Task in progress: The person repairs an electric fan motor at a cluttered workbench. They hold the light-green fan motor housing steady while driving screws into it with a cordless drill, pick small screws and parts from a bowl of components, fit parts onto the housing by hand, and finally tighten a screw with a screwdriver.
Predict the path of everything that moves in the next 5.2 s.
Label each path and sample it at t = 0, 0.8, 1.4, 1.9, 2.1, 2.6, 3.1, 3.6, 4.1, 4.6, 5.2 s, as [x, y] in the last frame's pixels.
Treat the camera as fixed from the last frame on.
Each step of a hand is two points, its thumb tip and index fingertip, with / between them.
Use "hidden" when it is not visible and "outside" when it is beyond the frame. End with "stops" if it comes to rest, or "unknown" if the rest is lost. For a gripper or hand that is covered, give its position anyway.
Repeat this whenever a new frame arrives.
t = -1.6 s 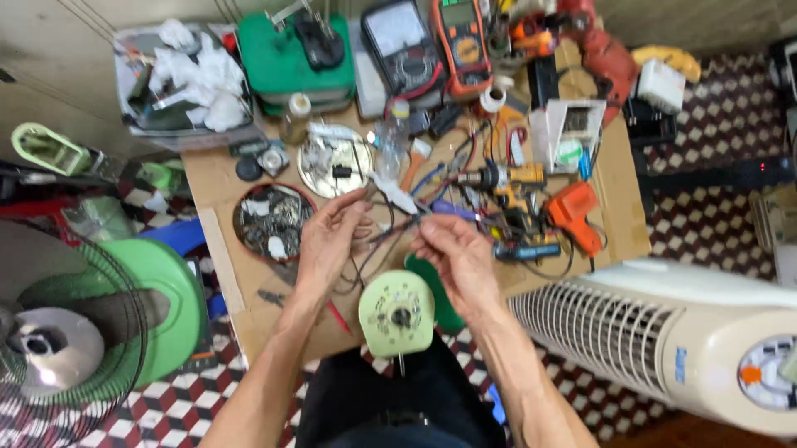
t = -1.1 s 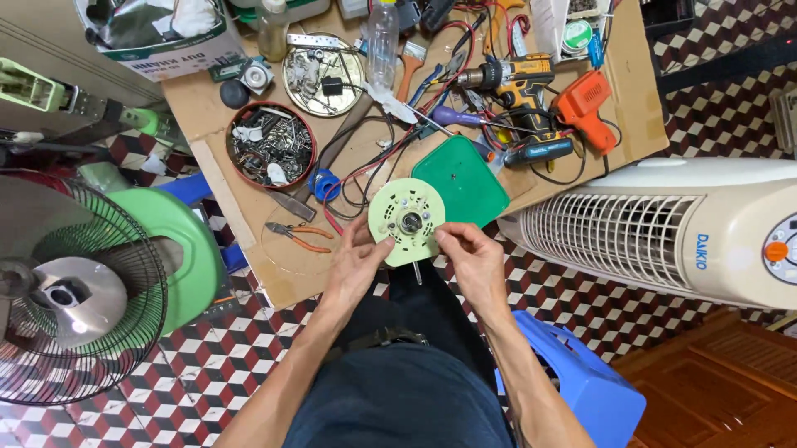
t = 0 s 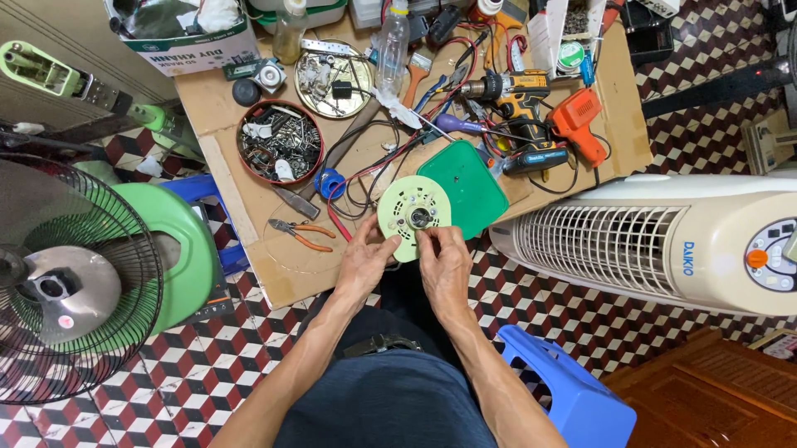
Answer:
fan motor with light-green housing: [413, 218] [409, 214] [409, 212] [408, 213] [409, 214] [410, 211] [404, 221] [428, 216] [439, 214] [441, 216] [440, 208]
left hand: [398, 239]/[383, 211] [395, 237]/[380, 209] [395, 236]/[380, 209] [394, 237]/[379, 210] [393, 239]/[378, 212] [366, 223]/[376, 226] [373, 236]/[406, 223] [393, 233]/[419, 213] [439, 216]/[438, 201] [453, 215]/[433, 211] [451, 204]/[439, 206]
right hand: [421, 234]/[427, 231] [417, 238]/[422, 226] [415, 234]/[426, 227] [417, 237]/[421, 228] [416, 238]/[420, 229] [468, 217]/[475, 202] [491, 139]/[487, 135] [425, 174]/[406, 174] [483, 124]/[449, 146] [484, 205]/[474, 204] [474, 208]/[466, 207]

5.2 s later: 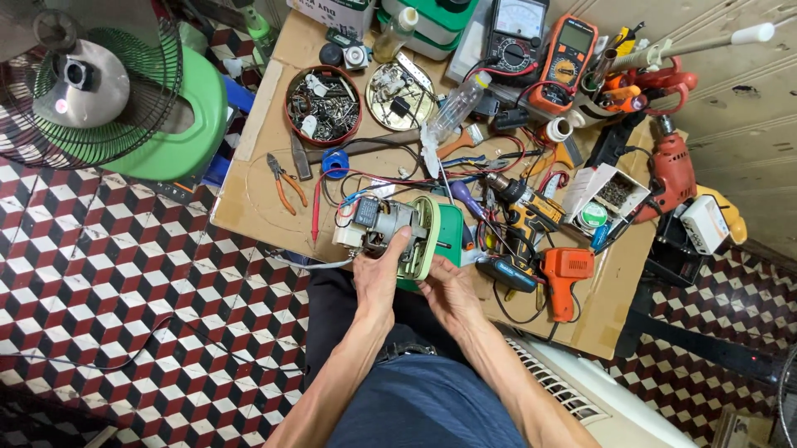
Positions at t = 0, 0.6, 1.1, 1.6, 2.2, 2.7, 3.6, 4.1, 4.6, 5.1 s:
fan motor with light-green housing: [396, 233] [385, 223] [383, 209] [377, 203] [364, 198] [336, 207] [344, 209] [344, 206] [348, 206] [353, 218]
yellow and black cordless drill: [523, 220] [523, 220] [524, 229] [535, 220] [622, 273] [552, 281] [551, 268] [554, 256] [557, 255] [553, 273]
left hand: [405, 234]/[399, 234] [354, 224]/[382, 218] [348, 212]/[383, 198] [327, 220]/[379, 196] [317, 214]/[365, 193] [294, 219]/[341, 192] [300, 222]/[343, 197] [310, 216]/[346, 196] [314, 214]/[350, 197] [312, 221]/[350, 212]
right hand: [428, 262]/[423, 257] [548, 234]/[543, 243] [517, 260]/[530, 255] [519, 243]/[538, 249] [595, 292]/[599, 257] [522, 316]/[523, 292] [520, 305]/[519, 289] [524, 286]/[512, 268] [519, 287]/[512, 275] [525, 307]/[522, 282]

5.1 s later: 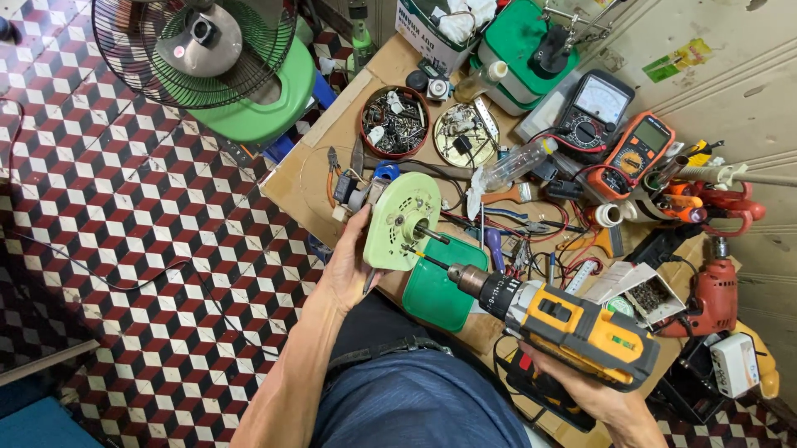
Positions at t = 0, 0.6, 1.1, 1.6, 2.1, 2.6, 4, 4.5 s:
fan motor with light-green housing: [398, 220] [403, 227] [397, 218] [386, 205] [409, 201] [415, 204] [456, 226] [461, 227]
yellow and black cordless drill: [569, 333] [556, 343] [561, 342] [576, 304] [553, 307] [548, 312] [551, 357] [554, 356]
left hand: [363, 209]/[397, 215] [368, 212]/[399, 217] [357, 208]/[393, 210] [362, 203]/[396, 198] [413, 209]/[410, 209] [428, 208]/[425, 211] [474, 230]/[466, 237] [475, 231]/[458, 236]
right hand: [533, 356]/[537, 331] [526, 354]/[526, 302] [525, 355]/[533, 299] [535, 321]/[517, 315] [545, 315]/[525, 314] [540, 320]/[523, 309] [540, 361]/[527, 349] [541, 363]/[524, 357]

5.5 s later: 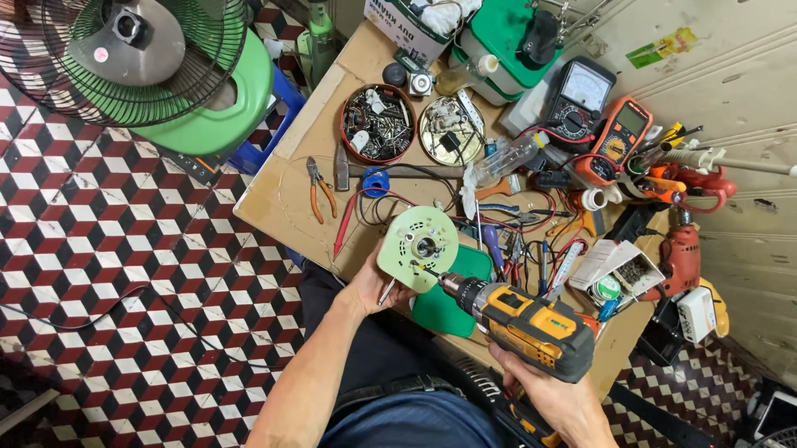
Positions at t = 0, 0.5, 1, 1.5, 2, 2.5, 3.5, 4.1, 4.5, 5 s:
yellow and black cordless drill: [529, 327] [514, 334] [498, 323] [488, 344] [484, 353] [493, 347] [499, 341] [499, 343] [500, 341] [494, 332]
left hand: [382, 235]/[422, 251] [415, 238]/[402, 221] [407, 230]/[406, 217] [407, 226]/[403, 211] [414, 228]/[405, 213] stops
right hand: [495, 348]/[497, 343] [487, 361]/[491, 337] [467, 346]/[473, 318] [461, 359]/[470, 337] [453, 366]/[475, 286] [465, 354]/[478, 276] [479, 358]/[480, 277] [481, 363]/[484, 283] [478, 358]/[482, 284] [470, 345]/[463, 252]

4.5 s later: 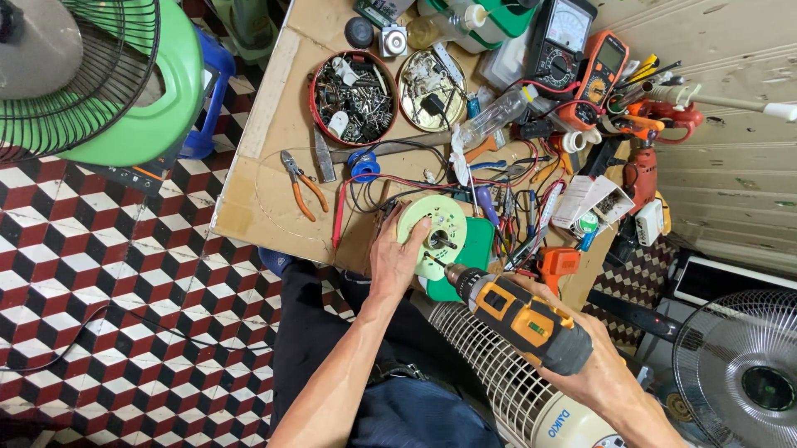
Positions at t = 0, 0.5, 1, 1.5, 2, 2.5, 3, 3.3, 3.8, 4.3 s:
fan motor with light-green housing: [431, 235] [434, 236] [433, 236] [428, 233] [431, 228] [431, 221] [419, 215] stops
yellow and black cordless drill: [526, 320] [525, 319] [514, 330] [597, 280] [537, 233] [525, 227] stops
small metal screw: hidden hidden hidden hidden hidden [472, 251] [479, 182] [430, 104] hidden hidden
left hand: [427, 224]/[413, 205] [430, 223]/[416, 203] [431, 220]/[423, 205] [425, 220]/[414, 213] [420, 219]/[412, 211] [418, 212]/[409, 199] [404, 205]/[394, 186] [410, 200]/[399, 177] [408, 197]/[396, 176] [406, 198]/[392, 176]
right hand: [523, 355]/[517, 282] [523, 353]/[504, 260] [549, 332]/[489, 263] [585, 281]/[583, 269] [537, 245]/[528, 243] [482, 263]/[484, 252] [484, 188]/[481, 187] [433, 108]/[432, 104] [448, 84]/[443, 91] [415, 67]/[411, 66]

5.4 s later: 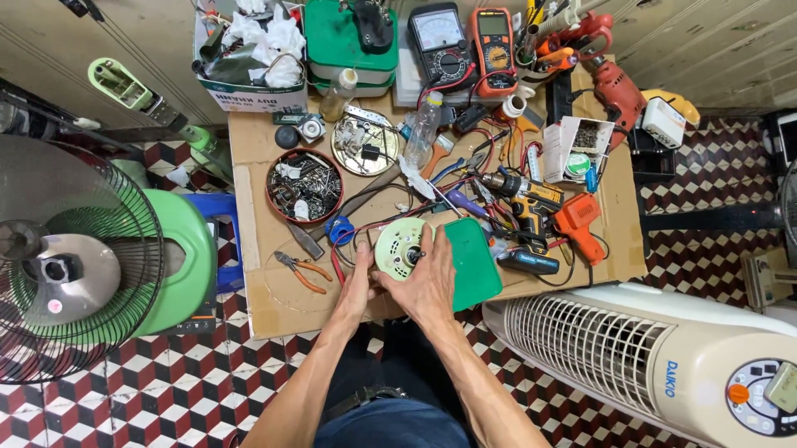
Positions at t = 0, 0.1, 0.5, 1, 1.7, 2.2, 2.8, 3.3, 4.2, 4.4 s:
fan motor with light-green housing: [402, 250] [401, 249] [412, 250] [400, 218] [402, 197] [398, 196] [397, 222] [401, 247] [415, 277] [412, 279]
left hand: [360, 246]/[382, 248] [362, 247]/[386, 253] [374, 241]/[381, 238] [387, 238]/[381, 223] [386, 237]/[384, 219] [364, 212]/[362, 208] [385, 221]/[380, 210] [395, 252]/[380, 232] [409, 283]/[389, 260] [407, 284]/[389, 263]
right hand: [375, 278]/[432, 225] [380, 276]/[430, 225] [407, 259]/[444, 226] [421, 240]/[429, 218] [387, 207]/[425, 193] [391, 197]/[415, 187] [412, 230]/[418, 225] [422, 256]/[421, 248] [435, 285]/[419, 276] [431, 288]/[420, 280]

